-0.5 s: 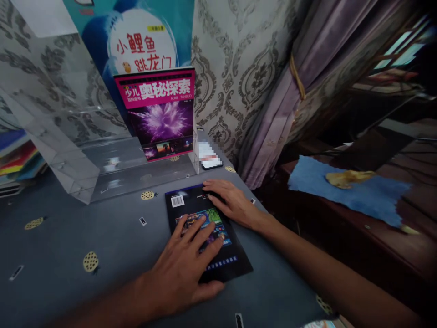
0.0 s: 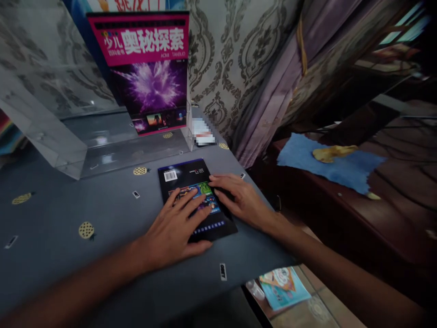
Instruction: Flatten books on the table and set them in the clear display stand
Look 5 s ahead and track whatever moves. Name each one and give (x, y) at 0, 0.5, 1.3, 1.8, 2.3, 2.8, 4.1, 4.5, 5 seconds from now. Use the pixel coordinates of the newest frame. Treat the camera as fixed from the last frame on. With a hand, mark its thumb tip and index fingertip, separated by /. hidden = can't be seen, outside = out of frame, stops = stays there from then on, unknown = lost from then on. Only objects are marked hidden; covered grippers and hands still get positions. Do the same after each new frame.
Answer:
dark blue military and sports book: (195, 200) (195, 200) (195, 200) (195, 200) (203, 208) (192, 177) (195, 203) (192, 205) (192, 205)
left hand: (210, 243)/(212, 210) (208, 238)/(211, 211) (165, 208)/(190, 202) (173, 207)/(192, 207) (170, 211)/(192, 201) (160, 190)/(170, 192) (167, 200)/(166, 187) (168, 200)/(165, 188) (187, 197)/(190, 181)
right hand: (216, 190)/(206, 186) (235, 238)/(222, 233) (234, 233)/(218, 224) (208, 191)/(198, 185) (211, 193)/(203, 186) (225, 197)/(213, 190) (172, 188)/(156, 182) (188, 172)/(173, 168) (199, 159)/(189, 158)

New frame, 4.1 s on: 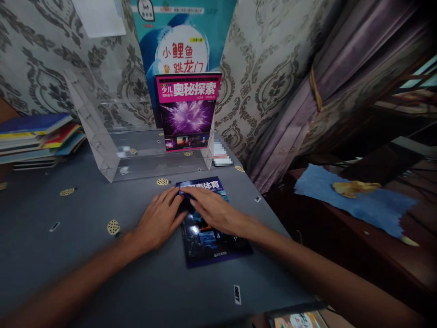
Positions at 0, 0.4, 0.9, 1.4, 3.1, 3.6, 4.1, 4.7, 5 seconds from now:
left hand: (186, 211)/(185, 199) (187, 211)/(184, 199) (205, 211)/(207, 197) (242, 265)/(253, 248) (193, 211)/(190, 198) unknown
right hand: (193, 199)/(179, 193) (206, 188)/(193, 182) (218, 178)/(208, 175) (217, 178)/(209, 175) (218, 225)/(214, 207) (219, 224)/(214, 206) (221, 225)/(216, 206) (205, 202)/(206, 186) (209, 197)/(210, 179)

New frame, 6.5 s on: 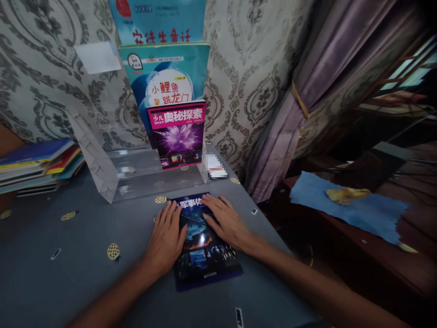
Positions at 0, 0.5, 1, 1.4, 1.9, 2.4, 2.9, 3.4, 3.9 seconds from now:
dark blue military and sports book: (202, 239) (202, 239) (202, 239) (202, 239) (202, 239) (202, 239) (202, 237) (200, 235) (197, 210)
left hand: (184, 225)/(183, 207) (186, 225)/(183, 207) (180, 222)/(177, 201) (174, 217)/(172, 195) (174, 217)/(174, 197) (174, 217)/(175, 204) (178, 210)/(176, 203) (179, 209)/(179, 206) (166, 205)/(176, 193)
right hand: (205, 214)/(197, 203) (204, 207)/(198, 197) (208, 222)/(199, 210) (210, 264)/(204, 237) (210, 241)/(203, 221) (202, 226)/(198, 207) (205, 226)/(201, 206) (214, 216)/(215, 192) (222, 208)/(214, 203)

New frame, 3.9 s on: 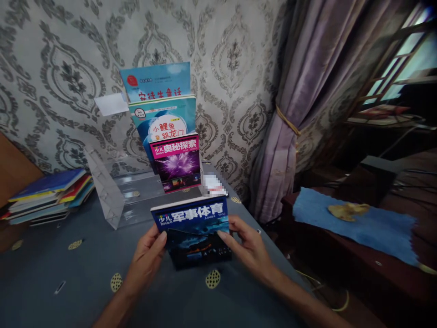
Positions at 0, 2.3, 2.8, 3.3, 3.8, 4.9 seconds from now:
dark blue military and sports book: (195, 233) (170, 152) (177, 154) (178, 165) stops
left hand: (166, 229)/(176, 217) (147, 169)/(149, 169) (154, 168)/(156, 171) (157, 172)/(159, 176) (159, 172)/(158, 175) (160, 171)/(161, 171)
right hand: (219, 230)/(212, 226) (191, 153)/(186, 146) (196, 155)/(191, 148) (197, 163)/(194, 159) (199, 160)/(194, 153) (201, 159)/(193, 155)

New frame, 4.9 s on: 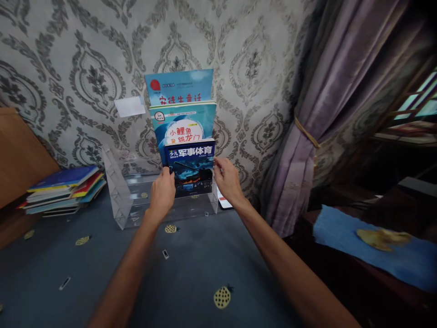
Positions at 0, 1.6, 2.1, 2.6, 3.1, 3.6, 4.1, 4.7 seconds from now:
left hand: (171, 174)/(172, 175) (171, 173)/(171, 173) (143, 234)/(163, 209) (134, 172)/(154, 172) (167, 169)/(172, 176) (169, 165)/(173, 172) (170, 166)/(171, 174) (168, 166)/(169, 172)
right hand: (215, 165)/(207, 161) (218, 164)/(213, 154) (223, 158)/(218, 156) (218, 159)/(214, 151) (211, 158)/(209, 158) (211, 156)/(209, 160) (211, 156)/(210, 158) (213, 154)/(212, 156)

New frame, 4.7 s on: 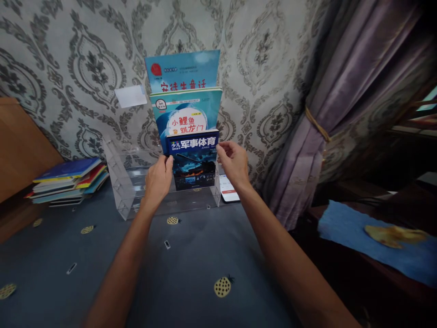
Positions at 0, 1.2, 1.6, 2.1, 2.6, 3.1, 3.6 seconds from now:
bright blue book: (68, 169) (68, 169) (61, 171) (62, 169) (57, 172) (56, 174) (45, 183)
left hand: (170, 157)/(171, 165) (85, 176)/(77, 168) (82, 177)/(75, 172) (81, 178)/(82, 170) (75, 178)/(77, 178) (69, 185)/(73, 173) (65, 199)/(69, 183)
right hand: (216, 146)/(216, 148) (170, 260)/(166, 263) (171, 255)/(167, 258) stops

